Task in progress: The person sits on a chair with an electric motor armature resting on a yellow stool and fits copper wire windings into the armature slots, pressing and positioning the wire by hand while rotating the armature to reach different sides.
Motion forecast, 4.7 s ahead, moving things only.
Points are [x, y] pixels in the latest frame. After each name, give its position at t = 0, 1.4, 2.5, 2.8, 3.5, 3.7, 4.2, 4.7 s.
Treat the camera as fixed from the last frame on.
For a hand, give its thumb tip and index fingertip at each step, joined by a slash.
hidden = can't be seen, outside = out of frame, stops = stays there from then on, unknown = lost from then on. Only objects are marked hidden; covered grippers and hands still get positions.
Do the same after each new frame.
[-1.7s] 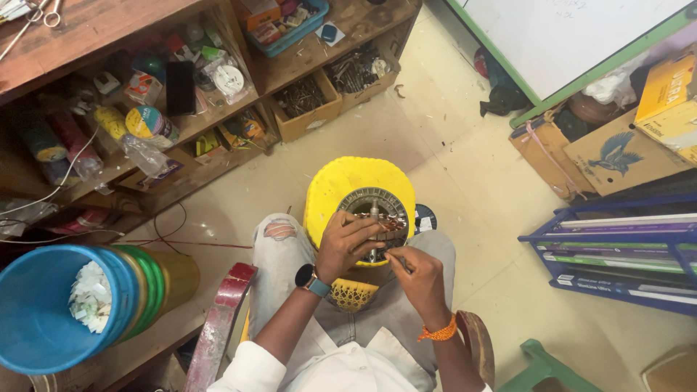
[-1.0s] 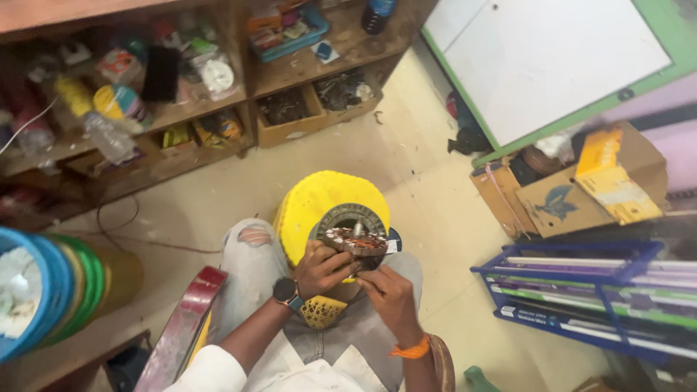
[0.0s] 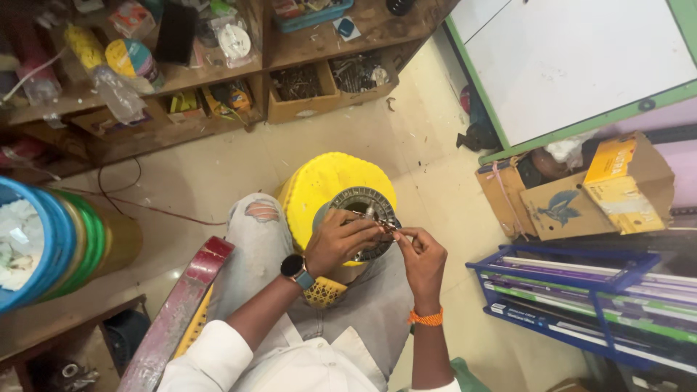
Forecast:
left hand: [369, 248]/[379, 231] [351, 246]/[345, 249] [371, 248]/[372, 227] [370, 249]/[376, 230] [362, 250]/[355, 250] [357, 253]/[352, 249] [362, 245]/[358, 250] [369, 249]/[371, 229]
right hand: [396, 234]/[399, 233] [378, 235]/[381, 233] [382, 245]/[385, 243] [381, 245]/[385, 246] [382, 262]/[386, 260] [374, 241]/[377, 239] [374, 233]/[378, 232] [386, 222]/[387, 221]

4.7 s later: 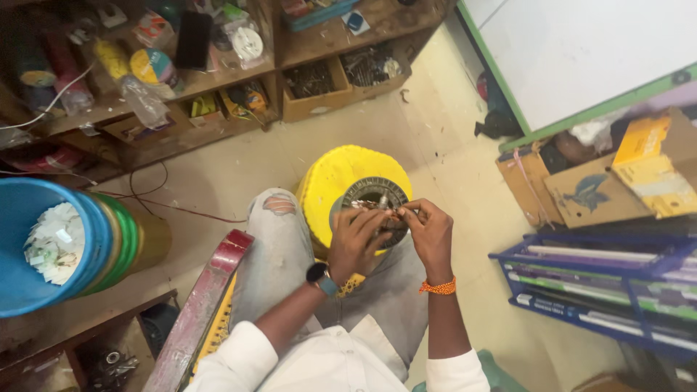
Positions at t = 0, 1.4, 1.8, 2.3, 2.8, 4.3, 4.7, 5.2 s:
left hand: [385, 235]/[386, 215] [379, 230]/[376, 234] [379, 230]/[374, 225] [384, 234]/[391, 220] [373, 231]/[393, 225] [388, 236]/[390, 217] [385, 233]/[391, 214] [379, 236]/[392, 226]
right hand: [402, 209]/[403, 208] [386, 211]/[387, 207] [406, 208]/[407, 207] [397, 240]/[401, 235] [373, 220]/[376, 215] [409, 208]/[411, 207] [404, 236]/[407, 235] [388, 242]/[391, 238]

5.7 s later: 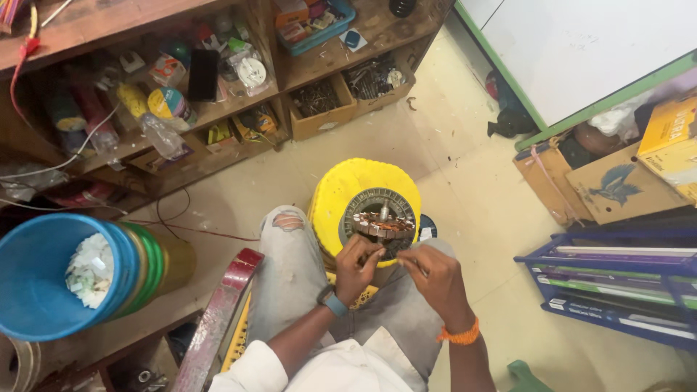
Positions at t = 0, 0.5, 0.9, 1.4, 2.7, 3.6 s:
left hand: [383, 250]/[379, 249] [383, 237]/[382, 241] [383, 242]/[383, 221] [383, 243]/[387, 224] [378, 245]/[372, 250] [389, 244]/[393, 227]
right hand: [399, 258]/[401, 253] [393, 218]/[395, 215] [402, 218]/[405, 216] [403, 239]/[404, 233] [389, 226]/[392, 223] [405, 241]/[409, 238]

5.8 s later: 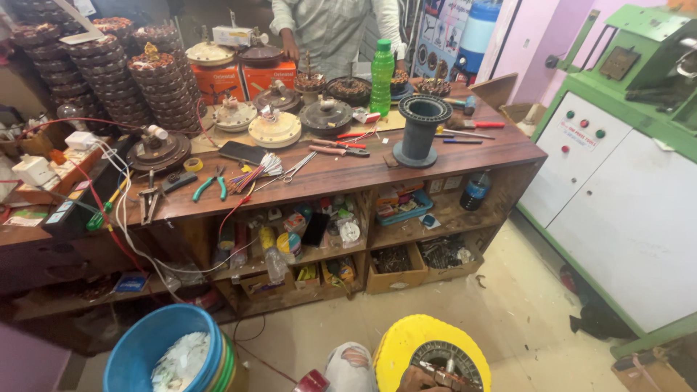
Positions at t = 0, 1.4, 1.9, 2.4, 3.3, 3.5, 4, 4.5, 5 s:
motor armature with copper windings: [448, 378] outside [456, 389] [455, 391] [452, 391] [447, 386] [451, 388] [456, 388] [457, 389]
left hand: [455, 380]/[458, 375] outside outside/[463, 388] outside/[463, 389] outside outside outside outside/[464, 387] outside/[464, 387]
right hand: [452, 381]/[462, 387] [478, 376]/[484, 376] outside outside outside [457, 379]/[460, 379] [463, 372]/[465, 370] outside outside

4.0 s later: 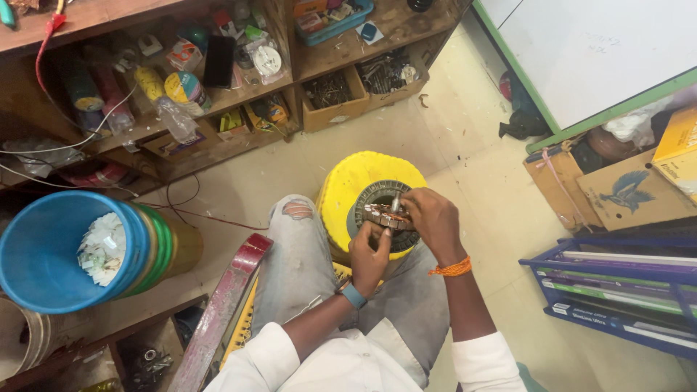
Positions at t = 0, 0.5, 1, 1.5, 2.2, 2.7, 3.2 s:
left hand: [390, 230]/[384, 234] [394, 232]/[403, 215] [394, 233]/[403, 215] [396, 244]/[396, 240] [392, 228]/[390, 228] [395, 234]/[405, 215] [390, 217]/[399, 210]
right hand: [403, 201]/[404, 199] [421, 222]/[424, 217] [403, 239]/[406, 236] [414, 267]/[416, 260] [408, 206]/[409, 203] [415, 231]/[415, 228] [400, 240]/[402, 240]

